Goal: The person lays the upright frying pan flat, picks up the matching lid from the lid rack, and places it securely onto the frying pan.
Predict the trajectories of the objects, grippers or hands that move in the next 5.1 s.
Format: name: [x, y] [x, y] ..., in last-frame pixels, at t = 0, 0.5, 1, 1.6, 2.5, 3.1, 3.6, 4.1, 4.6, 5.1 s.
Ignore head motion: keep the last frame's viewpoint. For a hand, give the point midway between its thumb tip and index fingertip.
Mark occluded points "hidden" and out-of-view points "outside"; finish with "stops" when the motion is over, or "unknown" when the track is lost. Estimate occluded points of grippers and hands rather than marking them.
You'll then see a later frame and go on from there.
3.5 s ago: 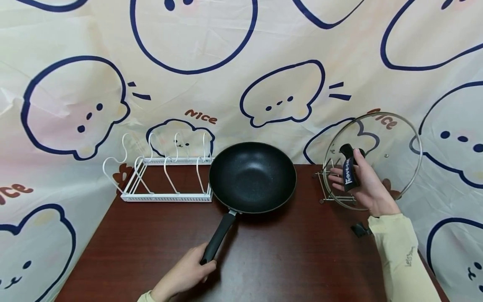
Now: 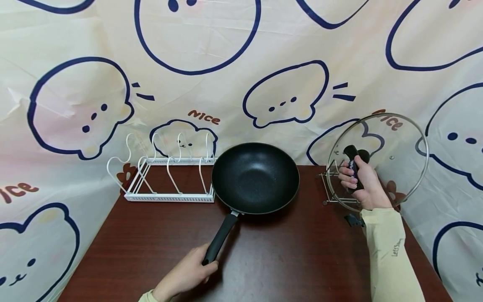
glass pan lid with black handle: [377, 163] [377, 163] [380, 159] [389, 155] [402, 152] [411, 147] [413, 146] [408, 143] [390, 147] [370, 153]
right hand: [344, 158] [345, 159] [346, 157] [351, 155] [360, 153] [365, 149] [367, 148] [366, 147] [354, 148] [342, 151]

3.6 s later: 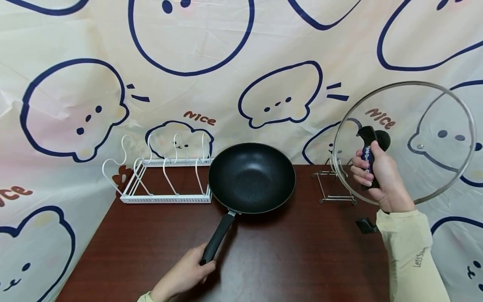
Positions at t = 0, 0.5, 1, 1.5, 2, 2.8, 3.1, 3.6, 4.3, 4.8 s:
glass pan lid with black handle: [404, 143] [399, 141] [382, 145] [363, 151] [347, 155] [330, 159] [328, 161] [326, 162] [320, 162] [315, 163]
right hand: [360, 147] [359, 145] [347, 147] [336, 149] [323, 151] [309, 152] [305, 153] [303, 152] [299, 152] [295, 152]

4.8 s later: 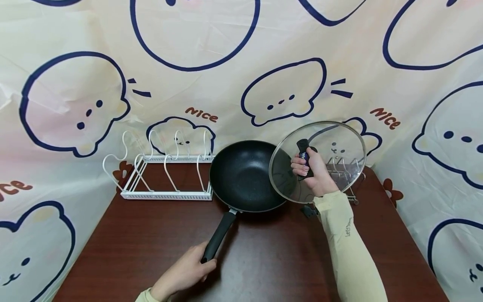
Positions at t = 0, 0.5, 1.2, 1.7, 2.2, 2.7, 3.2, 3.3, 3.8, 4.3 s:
glass pan lid with black handle: [318, 162] [313, 163] [308, 164] [305, 163] [301, 164] [299, 164] [294, 165] [293, 165] [290, 164] [287, 165]
right hand: [298, 150] [293, 151] [289, 151] [286, 152] [283, 152] [280, 152] [276, 153] [275, 154] [272, 154] [270, 155]

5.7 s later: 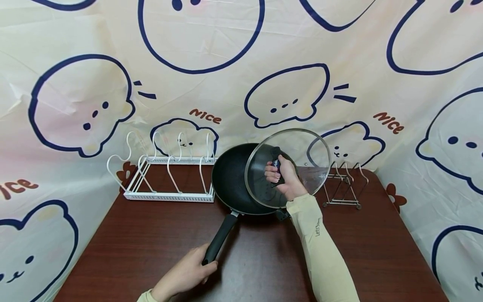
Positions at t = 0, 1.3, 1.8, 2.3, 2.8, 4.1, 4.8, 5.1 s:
glass pan lid with black handle: [288, 168] [283, 169] [281, 170] [279, 170] [278, 170] [274, 171] stops
right hand: [269, 158] [265, 159] [264, 159] [262, 160] [261, 160] [257, 161] stops

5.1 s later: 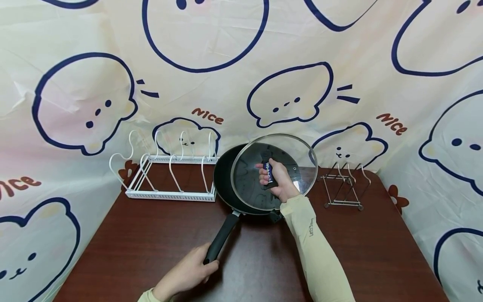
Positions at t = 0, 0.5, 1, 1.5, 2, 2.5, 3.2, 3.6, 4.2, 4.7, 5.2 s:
glass pan lid with black handle: [274, 172] [273, 172] [273, 173] [271, 173] [271, 173] [269, 173] [269, 173] [267, 173] [266, 173] stops

